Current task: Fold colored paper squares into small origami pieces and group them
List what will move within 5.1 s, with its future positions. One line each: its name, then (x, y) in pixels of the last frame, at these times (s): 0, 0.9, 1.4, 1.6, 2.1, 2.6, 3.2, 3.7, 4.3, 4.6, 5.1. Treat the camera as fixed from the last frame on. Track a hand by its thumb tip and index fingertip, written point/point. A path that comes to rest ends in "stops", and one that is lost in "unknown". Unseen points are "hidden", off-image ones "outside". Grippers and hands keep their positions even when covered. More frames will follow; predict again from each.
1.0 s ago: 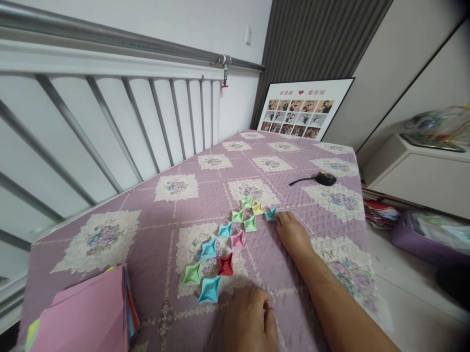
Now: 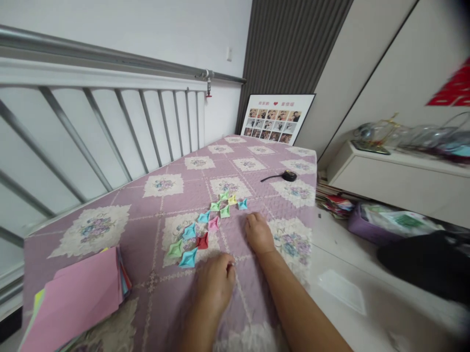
pink paper square: (77, 298) (77, 298) (77, 298) (77, 298) (77, 298) (77, 298) (77, 298) (84, 279) (89, 279) (87, 282) (136, 334)
left hand: (230, 268)/(233, 264) outside unknown
right hand: (248, 222)/(244, 220) outside/(206, 322) outside/(202, 335) outside/(201, 339) outside outside/(201, 341) outside/(204, 333) outside/(203, 335) outside/(203, 338) outside/(203, 338) outside/(192, 344)

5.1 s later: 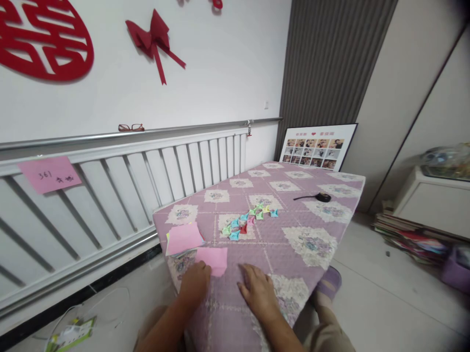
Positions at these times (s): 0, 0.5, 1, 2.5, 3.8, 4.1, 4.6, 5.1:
pink paper square: (211, 260) (225, 283) (224, 306) (223, 295) (226, 298) (226, 296) (222, 309) (225, 317)
left hand: (205, 272)/(207, 275) (225, 318)/(228, 293) (203, 321)/(214, 310) (205, 300)/(202, 302) (209, 313)/(216, 293) (208, 307)/(217, 294) (214, 338)/(223, 321) (214, 338)/(225, 328)
right hand: (244, 284)/(240, 267) (241, 295)/(234, 294) (243, 320)/(234, 309) (242, 295)/(246, 298) (248, 320)/(244, 300) (232, 310)/(225, 305) (236, 317)/(226, 317) (244, 332)/(232, 326)

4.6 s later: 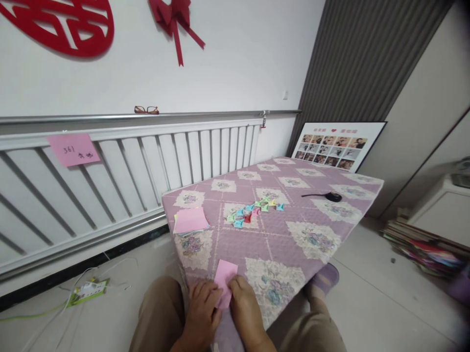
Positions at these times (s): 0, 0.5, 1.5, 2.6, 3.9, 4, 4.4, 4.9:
left hand: (215, 305)/(223, 292) (215, 305)/(225, 298) (218, 284)/(215, 290) (220, 288)/(218, 267) (221, 270)/(227, 267) (221, 273)/(227, 266) (221, 270)/(226, 265) (217, 291)/(218, 296)
right hand: (235, 291)/(226, 290) (242, 303)/(232, 297) (237, 280)/(241, 291) (238, 280)/(240, 278) (243, 287)/(240, 270) (244, 290)/(237, 273) (241, 297)/(233, 295) (235, 290)/(235, 294)

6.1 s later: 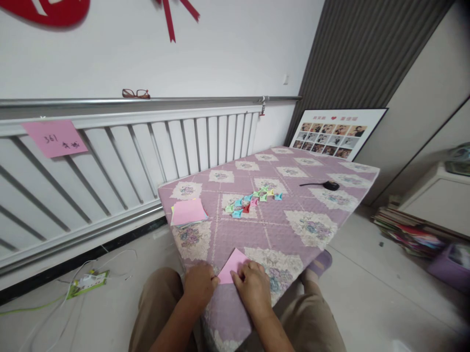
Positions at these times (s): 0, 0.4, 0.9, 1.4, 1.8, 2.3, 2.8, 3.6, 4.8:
pink paper square: (231, 268) (233, 267) (232, 268) (233, 267) (234, 267) (235, 268) (224, 284) (233, 280) (232, 277)
left hand: (215, 277)/(212, 280) (221, 279)/(226, 275) (214, 293)/(224, 281) (214, 287)/(222, 281) (218, 283)/(221, 278) (221, 276)/(226, 278) (208, 250)/(213, 246) (222, 298)/(229, 294) (217, 277)/(213, 282)
right hand: (235, 271)/(241, 279) (235, 271)/(241, 278) (241, 270)/(241, 270) (236, 285)/(231, 277) (236, 280)/(232, 276) (239, 279)/(235, 279) (237, 273)/(237, 275) (240, 289)/(236, 290) (236, 282)/(238, 288)

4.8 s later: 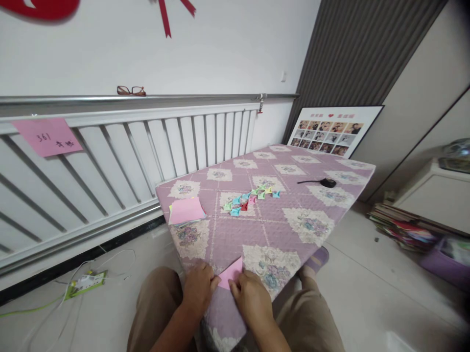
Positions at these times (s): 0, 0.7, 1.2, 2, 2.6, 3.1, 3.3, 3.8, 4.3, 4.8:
pink paper square: (231, 275) (230, 277) (231, 276) (233, 278) (232, 289) (232, 293) (235, 304) (238, 314) (234, 311) (235, 307)
left hand: (216, 276)/(212, 281) (211, 295)/(221, 285) (218, 282)/(215, 264) (219, 284)/(219, 281) (232, 292)/(230, 295) (228, 294)/(228, 293) (233, 303)/(234, 298) (238, 312)/(238, 304) (234, 309)/(236, 303) (229, 309)/(233, 300)
right hand: (235, 280)/(236, 286) (237, 282)/(236, 284) (239, 283)/(239, 268) (237, 288)/(233, 274) (229, 295)/(227, 303) (259, 288)/(255, 287) (255, 304)/(251, 297) (252, 311)/(248, 306) (251, 310)/(250, 305) (246, 312)/(246, 313)

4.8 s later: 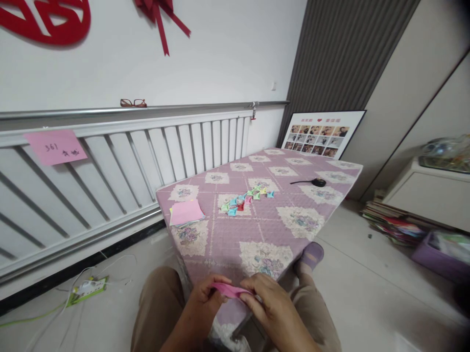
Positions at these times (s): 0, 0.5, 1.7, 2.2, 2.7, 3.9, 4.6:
pink paper square: (231, 290) (229, 286) (226, 272) (228, 275) (230, 283) (230, 284) (222, 284)
left hand: (226, 293)/(229, 285) (233, 299)/(230, 267) (224, 277)/(226, 268) (226, 274)/(229, 271) (222, 273)/(227, 275) (230, 308)/(235, 291) (232, 334)/(234, 299)
right hand: (241, 292)/(241, 294) (238, 286)/(239, 294) (234, 280)/(233, 285) (235, 277)/(236, 285) (236, 276)/(233, 276) (241, 287)/(230, 281) (222, 295)/(221, 273)

